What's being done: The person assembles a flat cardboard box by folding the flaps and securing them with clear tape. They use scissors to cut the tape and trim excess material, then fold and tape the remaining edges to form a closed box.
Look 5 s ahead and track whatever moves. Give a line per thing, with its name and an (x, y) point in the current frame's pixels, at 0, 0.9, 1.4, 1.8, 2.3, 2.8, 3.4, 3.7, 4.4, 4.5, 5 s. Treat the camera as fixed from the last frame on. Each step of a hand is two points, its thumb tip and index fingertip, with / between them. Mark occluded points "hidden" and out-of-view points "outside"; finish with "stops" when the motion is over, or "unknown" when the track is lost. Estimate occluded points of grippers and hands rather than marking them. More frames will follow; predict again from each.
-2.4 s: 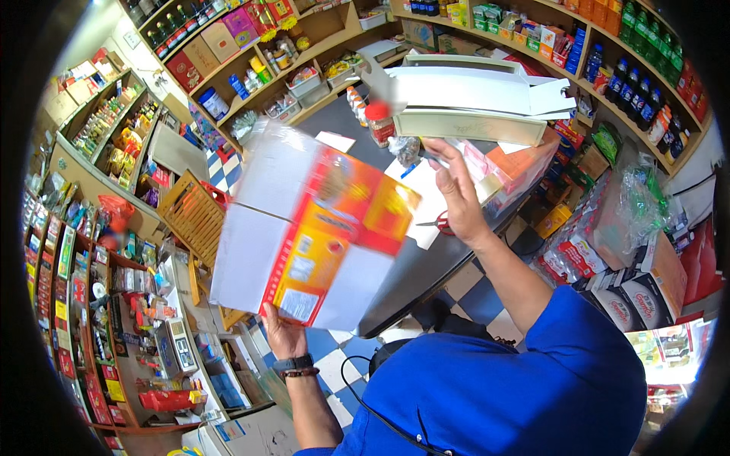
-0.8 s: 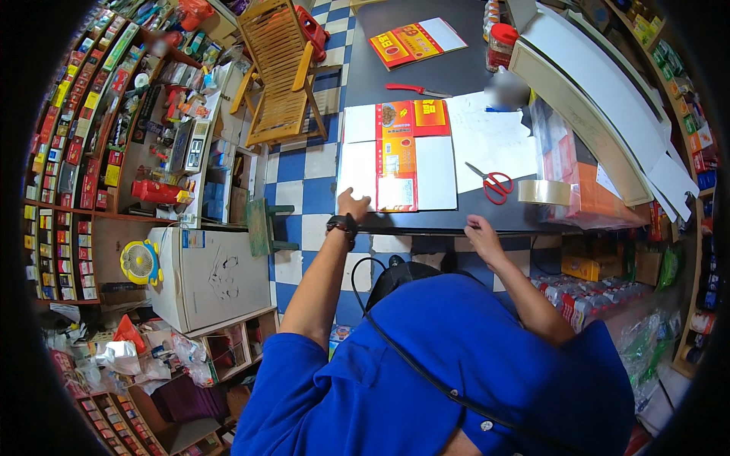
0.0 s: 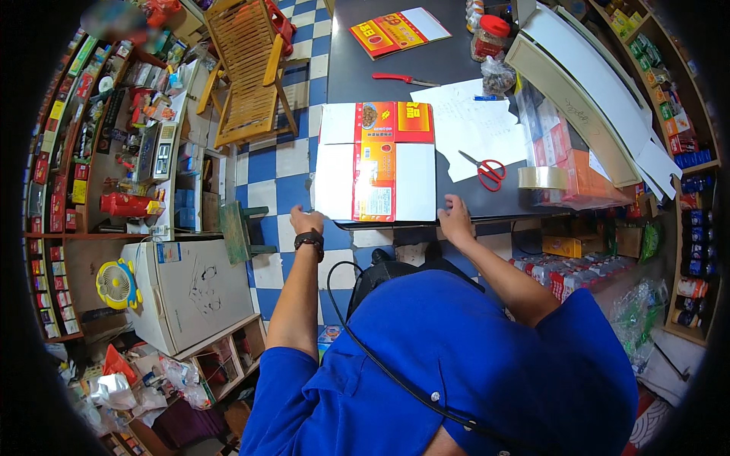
red, yellow and white cardboard box: (376, 162) (375, 170) (378, 166) (379, 166) (377, 161) (400, 41) (414, 58) (414, 44) (380, 166) stops
right hand: (443, 209)/(448, 196) (405, 141)/(424, 121) (403, 204)/(413, 173) (407, 237)/(409, 206) (421, 218)/(405, 202) (542, 80)/(526, 66) (553, 137)/(542, 121) (537, 142)/(533, 114) (432, 241)/(425, 224) (447, 245)/(445, 230) (484, 259)/(480, 253)

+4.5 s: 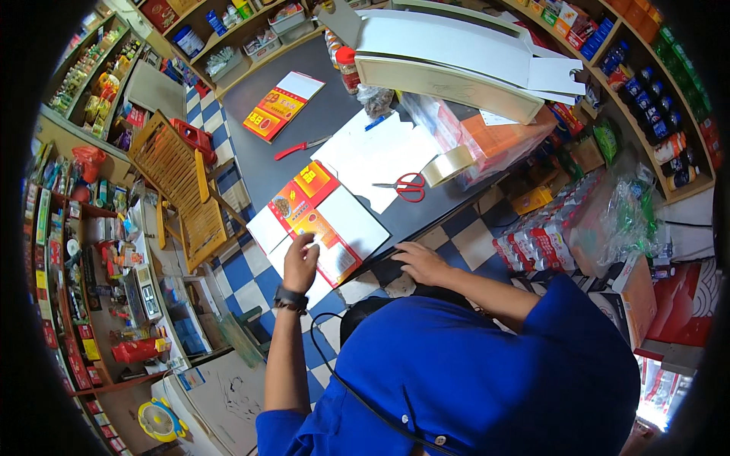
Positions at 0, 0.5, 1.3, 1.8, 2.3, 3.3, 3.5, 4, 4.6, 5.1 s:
roll of clear tape: (447, 166) (440, 170) (406, 160) (418, 174) (429, 120) (324, 335) (307, 321) (301, 295) (309, 300) (310, 295)
left hand: (318, 246)/(313, 236) (456, 150)/(441, 138) (432, 148)/(426, 146) (447, 154)/(429, 156) (463, 108)/(452, 112) (327, 328)/(311, 322) (302, 310)/(299, 311) (284, 276)/(283, 288) (293, 279)/(293, 291) (296, 276)/(296, 290)
right hand: (405, 268)/(395, 257) (446, 262)/(440, 258) (458, 239)/(455, 235) (461, 261)/(455, 258) (470, 211)/(462, 205) (264, 241)/(269, 237) (249, 234)/(254, 230) (247, 222)/(252, 220) (250, 230)/(254, 228) (253, 229)/(254, 221)

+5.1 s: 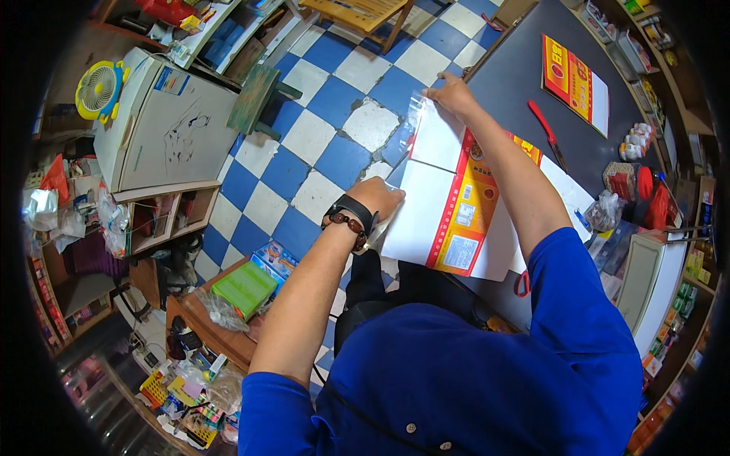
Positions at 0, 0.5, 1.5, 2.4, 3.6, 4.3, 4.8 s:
red, yellow and white cardboard box: (461, 192) (462, 190) (439, 177) (446, 180) stops
roll of clear tape: (381, 213) (381, 211) (323, 247) (316, 261) (324, 273) (338, 267) (345, 268)
left hand: (403, 195)/(377, 188) (401, 192)/(368, 177) (336, 237)/(326, 225) (314, 255)/(307, 238) (327, 272)/(316, 250) (348, 270)/(344, 249) (353, 278)/(344, 247)
right hand: (425, 87)/(433, 81) (432, 98)/(437, 88) (455, 73)/(460, 72) (395, 128)/(397, 131) (435, 229)/(436, 233) (462, 171)/(461, 177) (479, 31)/(479, 39)

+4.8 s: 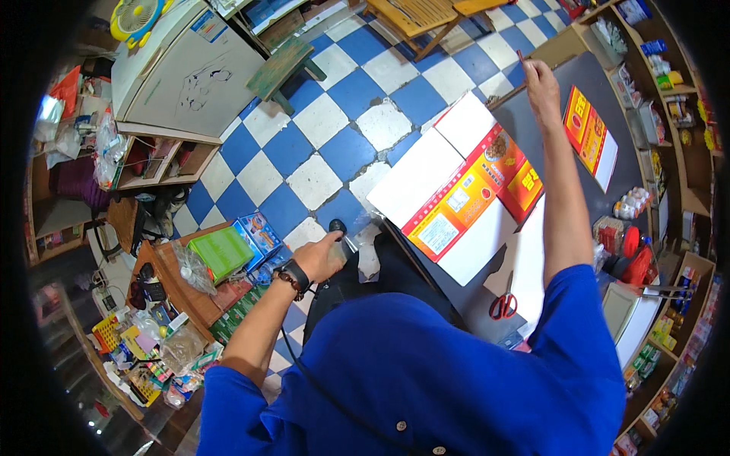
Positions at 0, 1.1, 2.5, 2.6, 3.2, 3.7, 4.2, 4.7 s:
roll of clear tape: (336, 251) (280, 267) (372, 215) (371, 215) (385, 205) stops
left hand: (342, 262)/(340, 231) (276, 280)/(297, 244) (395, 201)/(377, 189) (395, 203)/(377, 191) (413, 187)/(392, 176) stops
right hand: (522, 67)/(519, 74) (310, 187)/(299, 201) (469, 91)/(468, 94) (470, 93)/(468, 95) (496, 104)/(493, 105) (490, 104)/(488, 105) (490, 106)/(493, 103) (483, 127)/(491, 114)

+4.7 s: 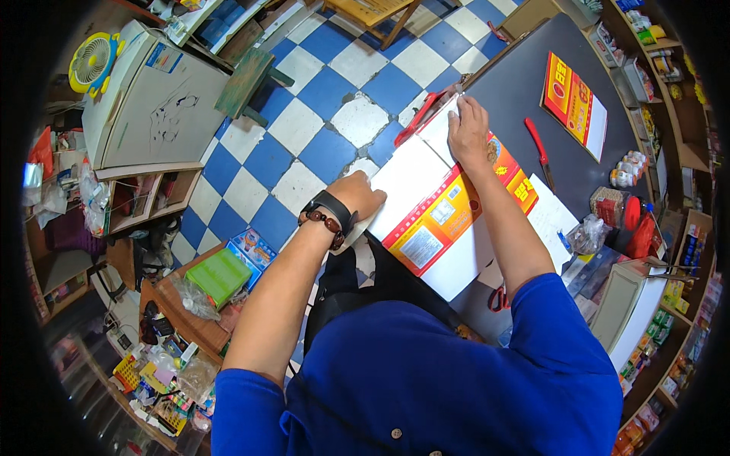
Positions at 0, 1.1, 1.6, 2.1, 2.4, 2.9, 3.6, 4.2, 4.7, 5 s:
roll of clear tape: (358, 219) (331, 241) (329, 238) (333, 236) (337, 233) (337, 233) (336, 225) stops
red-handled scissors: (498, 298) (498, 298) (498, 298) (498, 298) (498, 298) (498, 298) (498, 298) (498, 298) (498, 298) (506, 283)
left hand: (384, 196)/(358, 183) (340, 219)/(337, 215) (336, 217)/(334, 213) (348, 213)/(336, 214) (356, 209)/(338, 214) (356, 209)/(339, 210) (359, 204)/(337, 202) (345, 214)/(338, 205) (345, 209)/(341, 203) (347, 206)/(345, 200)
right hand: (453, 112)/(460, 97) (450, 111)/(464, 95) (450, 112)/(464, 95) (449, 111)/(465, 95) (442, 119)/(451, 97) (415, 136)/(429, 107) (394, 186)/(399, 155) (374, 208)/(377, 177) (423, 215)/(433, 189) (504, 290)/(511, 284)

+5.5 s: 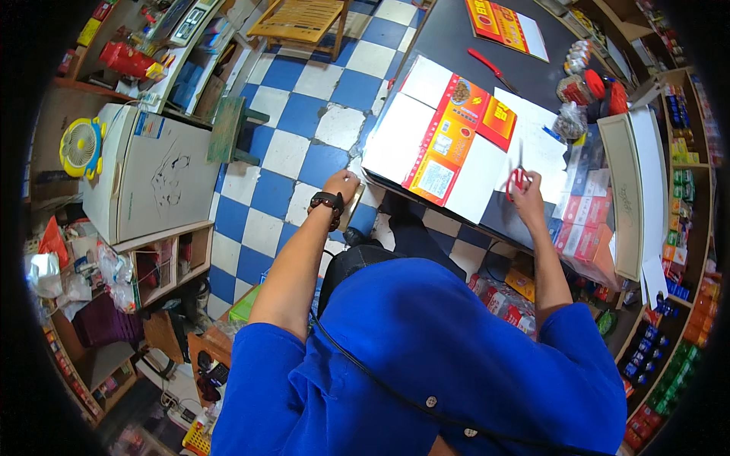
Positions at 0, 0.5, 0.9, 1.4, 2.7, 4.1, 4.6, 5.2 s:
roll of clear tape: (352, 199) (354, 204) (351, 210) (353, 212) (325, 227) (583, 254) (575, 244) (588, 236)
red-handled scissors: (519, 174) (376, 120) (381, 120) (398, 203) (389, 229) (550, 199) stops
left hand: (358, 179)/(354, 180) (360, 182)/(352, 180) (356, 195)/(352, 190) (357, 189)/(359, 191) (329, 211)/(330, 213) (563, 264)/(580, 240) (564, 256)/(586, 237) (571, 257)/(591, 231)
right hand: (512, 184)/(521, 174) (375, 133)/(393, 111) (379, 133)/(395, 111) (388, 213)/(399, 204) (383, 243)/(389, 221) (602, 263)/(602, 262) (589, 264)/(587, 258) (588, 249)/(596, 241)

